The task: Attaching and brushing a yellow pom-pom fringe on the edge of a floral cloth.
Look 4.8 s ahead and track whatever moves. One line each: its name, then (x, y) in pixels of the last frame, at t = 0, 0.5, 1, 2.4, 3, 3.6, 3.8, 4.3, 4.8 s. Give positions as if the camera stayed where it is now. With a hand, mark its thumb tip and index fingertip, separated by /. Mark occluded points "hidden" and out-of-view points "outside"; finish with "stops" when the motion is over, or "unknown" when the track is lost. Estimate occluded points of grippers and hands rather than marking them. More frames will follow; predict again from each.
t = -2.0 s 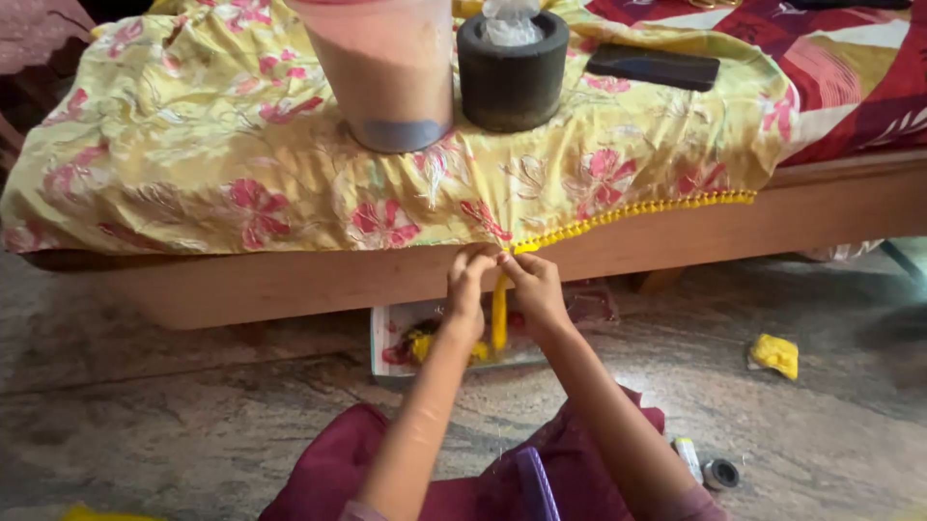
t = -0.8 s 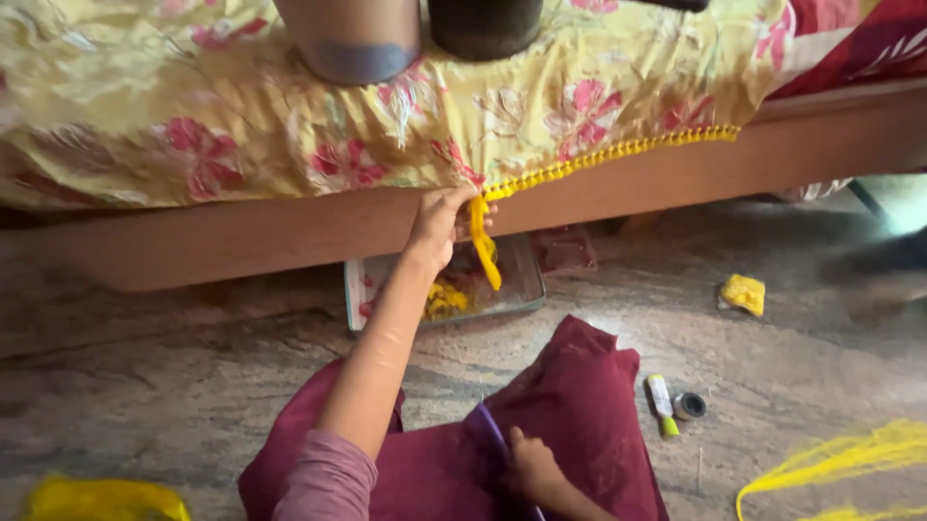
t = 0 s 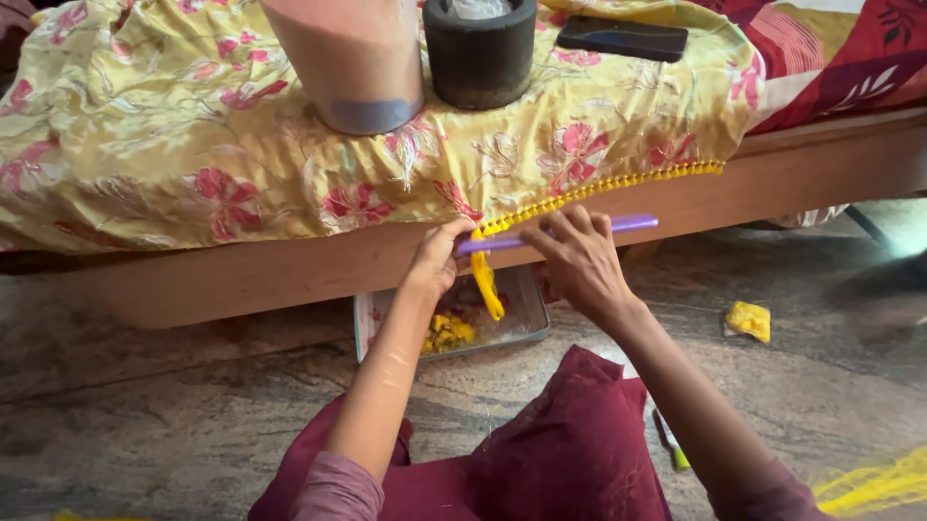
purple comb: (556, 234) (571, 290) (573, 263) (558, 495) stops
short yellow thread bundle: (485, 279) (473, 274) (485, 269) (490, 275) (474, 307) (491, 293) (479, 304) (489, 284) (486, 302)
left hand: (471, 222)/(477, 224) (470, 219)/(477, 232) (474, 226)/(478, 240) (469, 240)/(480, 245) (487, 254)/(482, 247) (482, 246)/(491, 251) (482, 245)/(491, 252) (485, 252)/(482, 251) (487, 256)/(486, 252)
right hand: (545, 255)/(524, 236) (554, 274)/(543, 258) (545, 250)/(524, 246) (486, 252)/(480, 254) (489, 247)/(481, 246) (486, 255)/(474, 257) (486, 255)/(473, 259) (517, 261)/(508, 248) (441, 192)/(441, 185)

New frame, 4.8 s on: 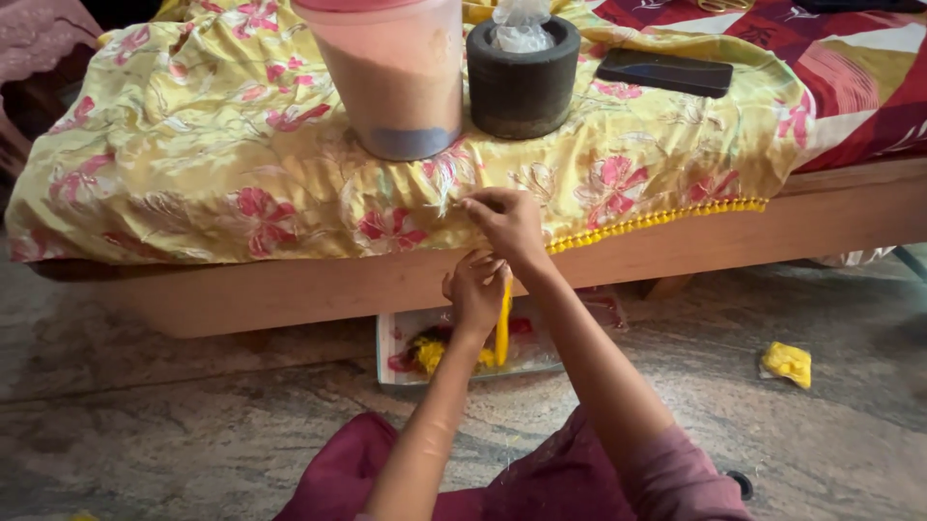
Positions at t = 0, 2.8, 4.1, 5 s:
short yellow thread bundle: (504, 316) (498, 296) hidden (500, 320)
left hand: (508, 268)/(507, 264) (497, 251)/(495, 247) (503, 261)/(505, 263) (500, 265)/(501, 263)
right hand: (467, 203)/(466, 196) outside/(667, 517) (479, 222)/(484, 233) (512, 270)/(509, 263)

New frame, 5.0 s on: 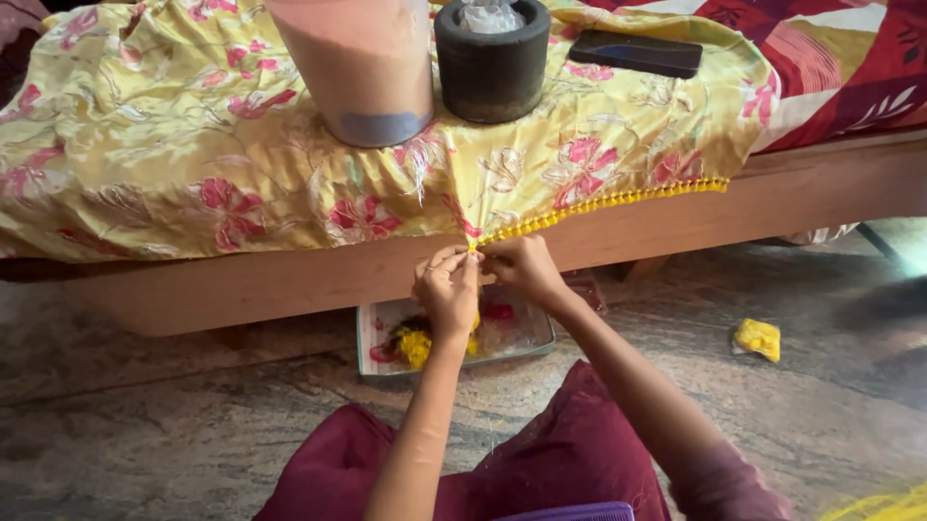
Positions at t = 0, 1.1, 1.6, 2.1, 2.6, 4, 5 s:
short yellow thread bundle: (475, 311) (476, 307) (477, 305) (478, 303) (469, 278) (493, 288) (497, 296)
left hand: (473, 256)/(475, 255) (468, 258)/(468, 252) (469, 257)/(466, 255) (468, 257)/(469, 251) (481, 258)/(472, 250) (481, 245)/(483, 237) (488, 247)/(483, 243)
right hand: (486, 261)/(482, 254) (476, 260)/(473, 252) (453, 232)/(454, 237) (482, 257)/(477, 245) (486, 268)/(478, 255) (503, 239)/(496, 240) (499, 253)/(498, 241)

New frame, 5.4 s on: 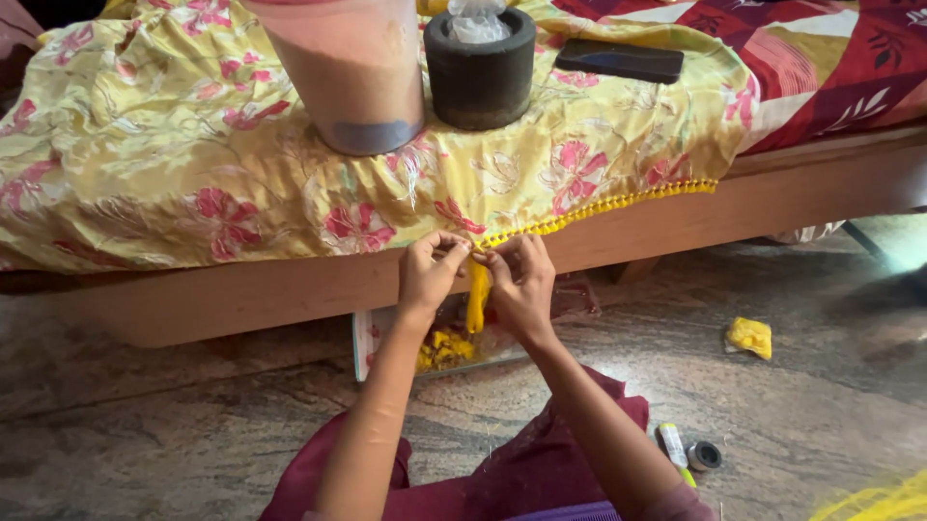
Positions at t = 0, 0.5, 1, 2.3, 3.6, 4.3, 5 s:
short yellow thread bundle: (477, 294) (478, 291) (479, 293) (480, 270) (494, 278) (482, 264) (486, 267)
left hand: (465, 242)/(468, 244) (458, 234)/(470, 241) (465, 243)/(461, 241) (470, 217)/(467, 216) (474, 210)/(475, 234) (486, 246)/(463, 237) (466, 231)/(464, 229)
right hand: (490, 252)/(493, 253) (496, 248)/(496, 248) (497, 247)/(498, 246) (496, 217)/(494, 212) (494, 223)/(495, 225) (565, 478)/(563, 471) outside

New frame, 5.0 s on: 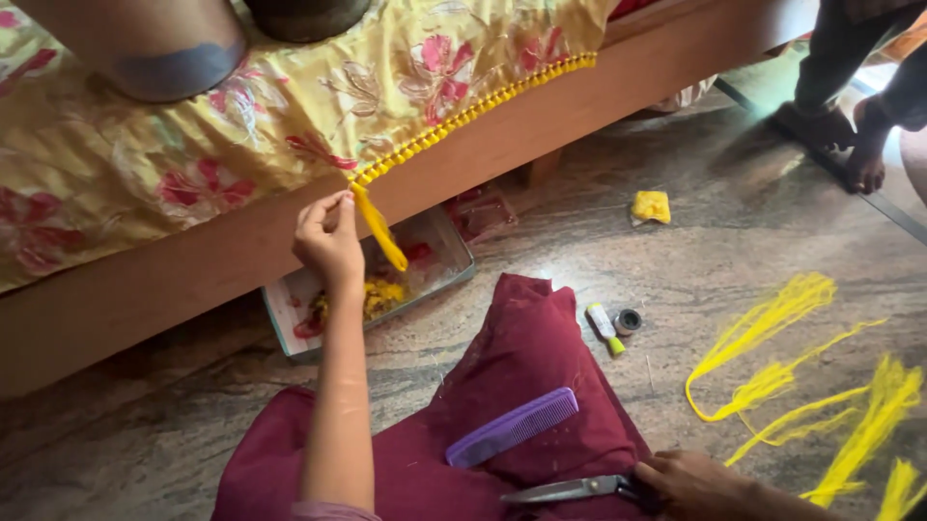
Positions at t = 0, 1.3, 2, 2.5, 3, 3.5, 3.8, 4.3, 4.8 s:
short yellow thread bundle: (380, 227) (364, 243) (367, 225) (378, 251) (379, 260) (381, 263) (378, 267) (383, 260) (373, 258)
black-handled scissors: (601, 486) (453, 258) (489, 285) (488, 290) (495, 263) (485, 199) (477, 200) (468, 196) (512, 213)
left hand: (347, 195)/(344, 193) (335, 210)/(338, 211) (339, 217)/(330, 205) (352, 214)/(351, 211) (357, 213)/(372, 217) (361, 221)/(379, 222) (358, 223)/(376, 219) (363, 225)/(376, 220) (355, 209)/(369, 214)
right hand: (658, 504)/(640, 478) (479, 284)/(499, 297) (515, 310)/(533, 321) (515, 321)/(531, 332) (524, 293)/(540, 301) (521, 234)/(549, 205) (511, 232)/(539, 198) (514, 211)/(523, 190) (547, 249)/(576, 218)

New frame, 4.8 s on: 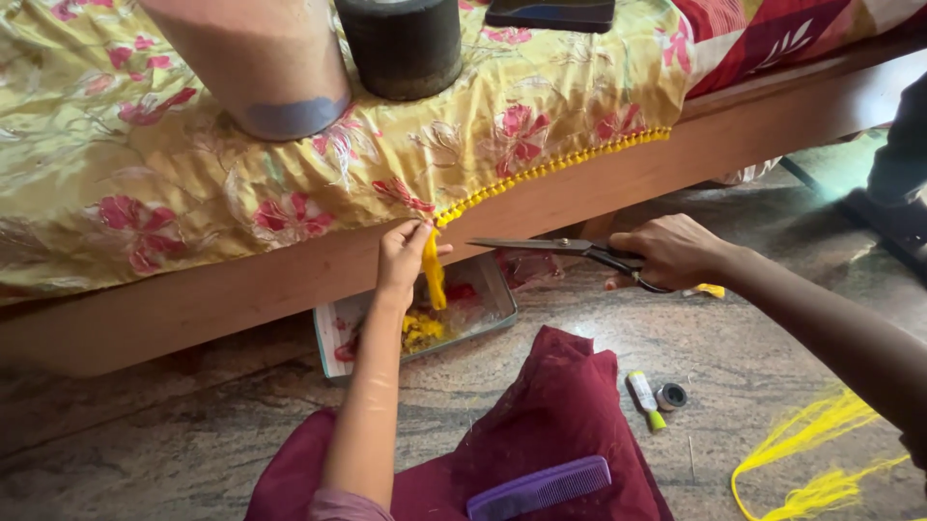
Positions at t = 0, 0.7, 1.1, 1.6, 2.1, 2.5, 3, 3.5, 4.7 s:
short yellow thread bundle: (433, 269) (442, 282) (434, 282) (436, 283) (440, 284) (436, 276) (430, 289) (434, 292) (569, 414)
black-handled scissors: (577, 247) (545, 228) (533, 224) (529, 223) (530, 228) (529, 228) (580, 348) hidden hidden
left hand: (426, 222)/(438, 228) (430, 237)/(446, 239) (429, 238)/(445, 238) (429, 238)/(446, 236) (430, 236)/(445, 236) (428, 236)/(442, 235) (415, 246)/(426, 242) (415, 254)/(429, 250) (390, 324)/(391, 328)
right hand: (607, 287)/(640, 262) (580, 268)/(605, 236) (581, 235)/(578, 222) (571, 248)/(584, 225) (597, 241)/(585, 230) (596, 239)/(578, 237) (582, 384)/(594, 367) (548, 499)/(559, 496) (597, 440)/(612, 434)

